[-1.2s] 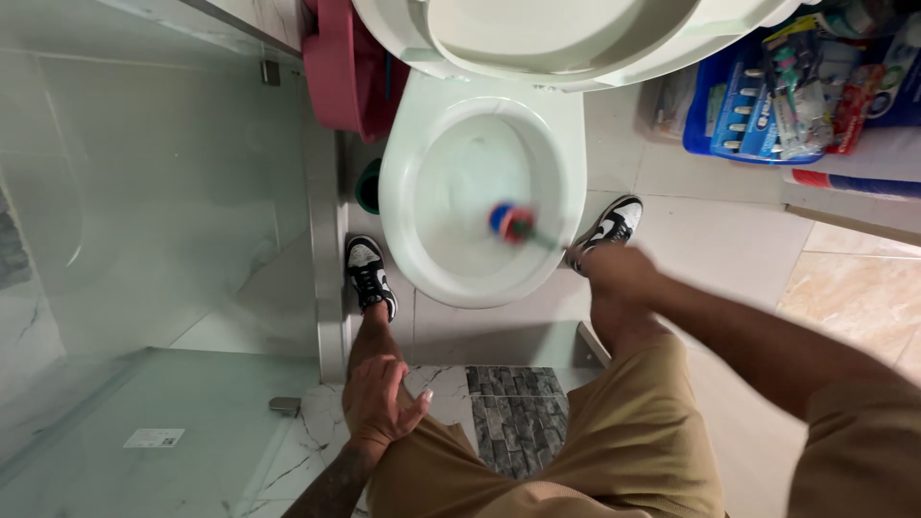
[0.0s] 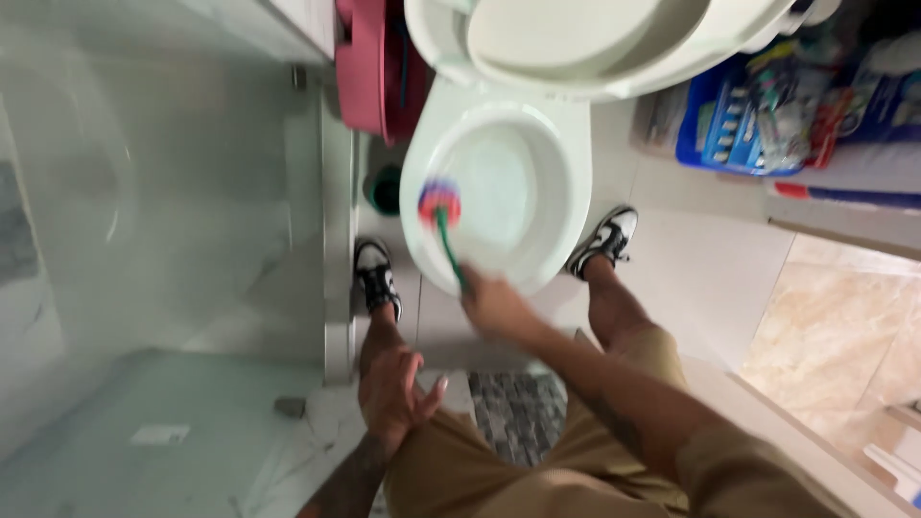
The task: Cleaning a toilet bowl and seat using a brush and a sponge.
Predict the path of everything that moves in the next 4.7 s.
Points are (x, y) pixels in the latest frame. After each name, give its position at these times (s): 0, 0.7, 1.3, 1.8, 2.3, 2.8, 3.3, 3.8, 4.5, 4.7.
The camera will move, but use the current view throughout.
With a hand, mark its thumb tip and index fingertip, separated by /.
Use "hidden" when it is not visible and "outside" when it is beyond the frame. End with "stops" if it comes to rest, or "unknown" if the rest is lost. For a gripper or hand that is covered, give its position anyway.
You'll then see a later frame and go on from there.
toilet brush with green handle and red-blue bristles: (448, 242) (538, 225) (460, 263) (620, 205) (585, 266) (471, 222) (545, 254) (507, 121) (536, 122) (549, 119)
left hand: (441, 372)/(418, 357) (442, 367)/(416, 357) (442, 366)/(418, 357) (447, 364)/(422, 357) (479, 356)/(462, 347) (541, 257)/(542, 224) (623, 250)/(595, 217) (559, 194)/(565, 167) (595, 211)/(605, 158) (614, 201)/(616, 158)
right hand: (466, 277)/(455, 251) (585, 232)/(566, 228) (498, 318)/(498, 318) (675, 252)/(694, 252) (636, 293)/(647, 286) (538, 241)/(551, 230) (598, 240)/(596, 222) (561, 185)/(560, 182) (597, 193)/(598, 201) (604, 186)/(607, 194)

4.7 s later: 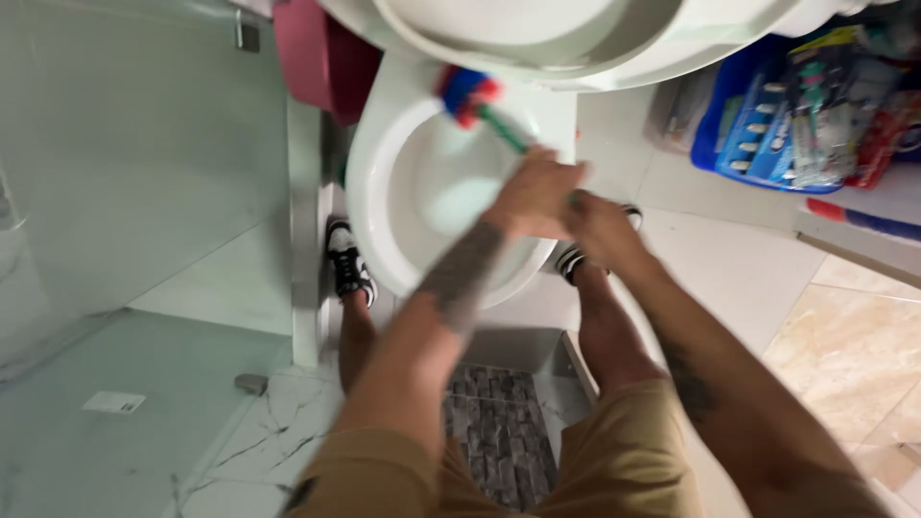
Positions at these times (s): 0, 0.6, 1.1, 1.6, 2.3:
toilet brush with green handle and red-blue bristles: (504, 132) (555, 165) (525, 288) (568, 291) (518, 342)
left hand: (573, 232)/(578, 181) (585, 283)/(595, 265) (443, 376)/(433, 335) (367, 387)/(350, 358) (374, 382)/(357, 357)
right hand: (567, 211)/(574, 218) (589, 299)/(588, 294) (547, 353)/(550, 356) (565, 343)/(566, 353) (538, 398)/(548, 403)

